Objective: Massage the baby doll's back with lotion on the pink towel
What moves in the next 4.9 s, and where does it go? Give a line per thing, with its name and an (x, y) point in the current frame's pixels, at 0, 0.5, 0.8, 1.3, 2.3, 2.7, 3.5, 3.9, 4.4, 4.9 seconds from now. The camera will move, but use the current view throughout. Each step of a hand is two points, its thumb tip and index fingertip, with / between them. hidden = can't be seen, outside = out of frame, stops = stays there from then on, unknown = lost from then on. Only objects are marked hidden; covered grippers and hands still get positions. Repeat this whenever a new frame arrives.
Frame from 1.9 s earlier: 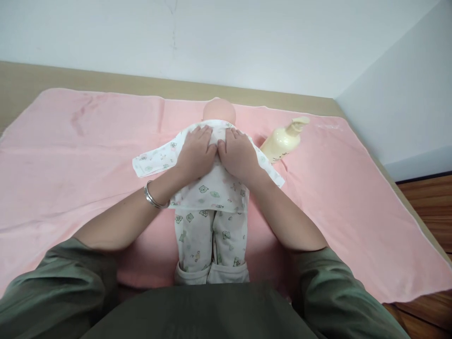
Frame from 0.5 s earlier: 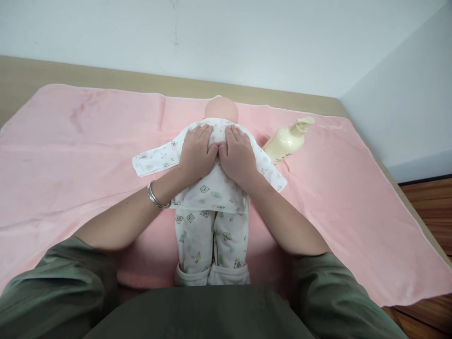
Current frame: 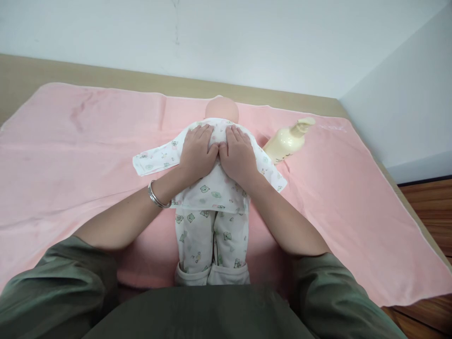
left hand: (215, 141)/(214, 127) (220, 151)/(220, 134) (212, 139)/(213, 126) (217, 146)/(218, 132) (215, 143)/(214, 127) (215, 143)/(212, 128) (215, 143)/(213, 128) (216, 143)/(213, 128) (215, 143)/(213, 128) (218, 148)/(213, 132)
right hand: (224, 143)/(227, 127) (221, 143)/(225, 126) (218, 151)/(223, 135) (224, 144)/(230, 129) (224, 152)/(228, 151) (225, 143)/(228, 140) (224, 142)/(231, 128) stops

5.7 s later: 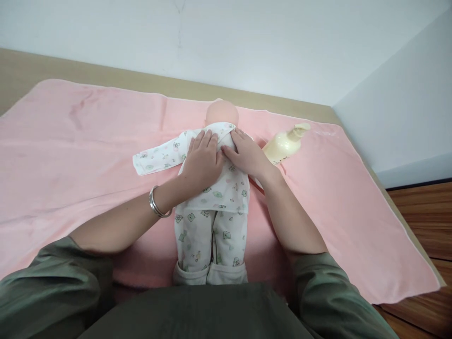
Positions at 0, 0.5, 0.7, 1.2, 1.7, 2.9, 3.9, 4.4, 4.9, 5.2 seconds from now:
left hand: (220, 150)/(216, 134) (217, 145)/(215, 131) (219, 151)/(220, 134) (221, 149)/(215, 133) (217, 143)/(213, 130) (212, 141)/(211, 127) (212, 139)/(215, 128) (219, 149)/(219, 132) (221, 151)/(219, 134) (215, 149)/(219, 131)
right hand: (222, 144)/(225, 132) (222, 143)/(226, 131) (224, 140)/(228, 131) (225, 140)/(232, 129) (224, 144)/(230, 131) (217, 154)/(219, 135) (218, 149)/(225, 132) (224, 141)/(230, 128) (226, 139)/(226, 130) (223, 143)/(228, 129)

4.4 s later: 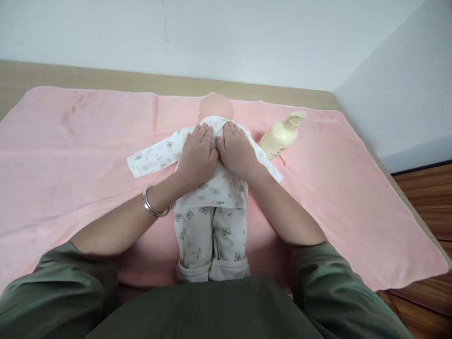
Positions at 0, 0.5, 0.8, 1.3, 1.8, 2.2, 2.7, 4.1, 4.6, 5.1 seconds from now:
left hand: (214, 145)/(213, 127) (216, 148)/(213, 129) (209, 146)/(213, 127) (208, 140)/(208, 126) (209, 141)/(208, 127) (206, 137)/(209, 126) (213, 146)/(213, 129) (216, 149)/(213, 132) (212, 137)/(211, 126) (207, 139)/(209, 127)
right hand: (219, 137)/(225, 122) (221, 134)/(221, 125) (218, 139)/(222, 124) (217, 138)/(225, 121) (217, 142)/(218, 125) (215, 147)/(218, 128) (221, 138)/(222, 122) (228, 139)/(223, 144) (215, 148)/(219, 131) (216, 141)/(215, 124)

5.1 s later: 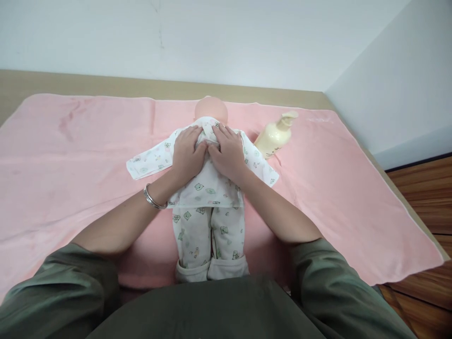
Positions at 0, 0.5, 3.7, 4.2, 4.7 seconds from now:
left hand: (203, 141)/(205, 129) (201, 140)/(205, 130) (205, 140)/(203, 128) (223, 144)/(206, 110) (257, 95)/(266, 96)

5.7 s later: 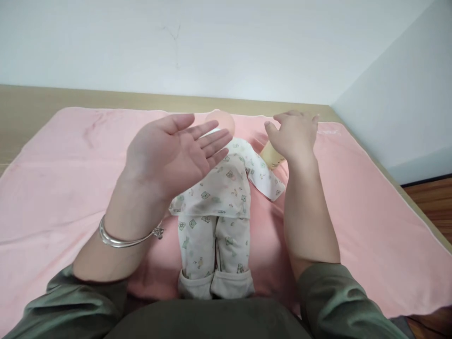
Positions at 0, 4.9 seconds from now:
left hand: (201, 109)/(230, 119) (208, 184)/(172, 143)

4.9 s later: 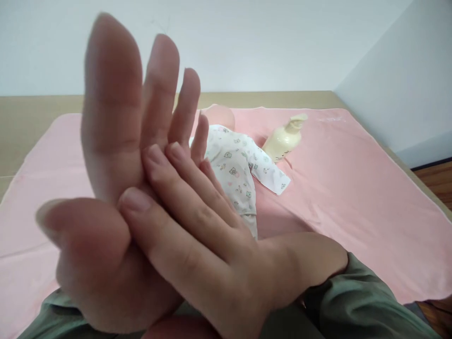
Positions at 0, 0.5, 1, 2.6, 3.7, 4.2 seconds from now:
baby doll in white printed pajamas: (227, 188) (227, 188) (218, 194) stops
left hand: (213, 185)/(171, 144) (226, 142)/(221, 96) (206, 131)/(217, 135) unknown

